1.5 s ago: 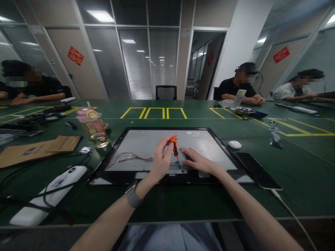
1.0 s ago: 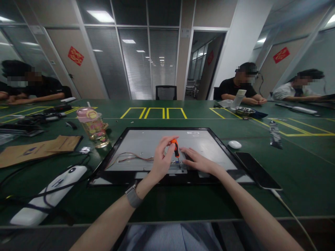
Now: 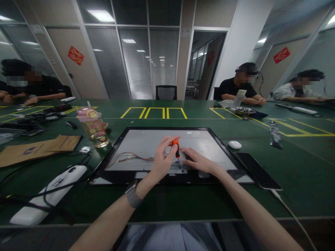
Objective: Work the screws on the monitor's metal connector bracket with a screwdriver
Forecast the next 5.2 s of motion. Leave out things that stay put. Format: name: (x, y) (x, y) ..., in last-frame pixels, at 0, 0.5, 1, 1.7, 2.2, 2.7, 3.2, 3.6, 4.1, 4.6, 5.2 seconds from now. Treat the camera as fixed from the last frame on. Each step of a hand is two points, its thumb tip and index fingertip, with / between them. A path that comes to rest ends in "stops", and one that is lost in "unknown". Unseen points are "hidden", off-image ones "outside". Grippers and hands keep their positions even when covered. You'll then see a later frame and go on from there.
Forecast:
left hand: (176, 146)/(180, 138) (177, 147)/(181, 140) (178, 147)/(180, 142) (170, 144)/(176, 136) (174, 145)/(178, 137) (176, 145)/(178, 139) (176, 146)/(178, 141) (176, 145)/(178, 139) (175, 144)/(179, 139) (170, 141)/(176, 138) (171, 141)/(177, 139)

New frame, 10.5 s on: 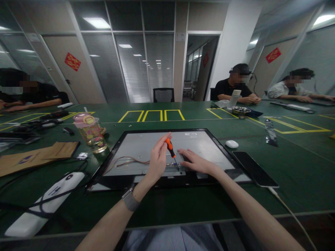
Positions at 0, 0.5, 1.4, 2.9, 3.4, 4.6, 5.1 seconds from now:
left hand: (166, 143)/(171, 134) (168, 144)/(173, 135) (167, 145)/(174, 138) (172, 146)/(174, 142) (171, 145)/(173, 143) (165, 143)/(173, 141) (167, 143)/(173, 139)

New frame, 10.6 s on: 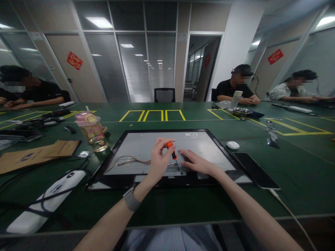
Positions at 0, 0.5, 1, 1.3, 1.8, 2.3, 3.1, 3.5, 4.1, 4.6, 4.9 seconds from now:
left hand: (174, 146)/(175, 142) (174, 146)/(176, 141) (172, 146)/(176, 139) (169, 144)/(176, 139) (168, 144)/(175, 139) (168, 143)/(174, 138) (167, 143)/(173, 138) (170, 143)/(175, 142) (172, 145)/(173, 143) stops

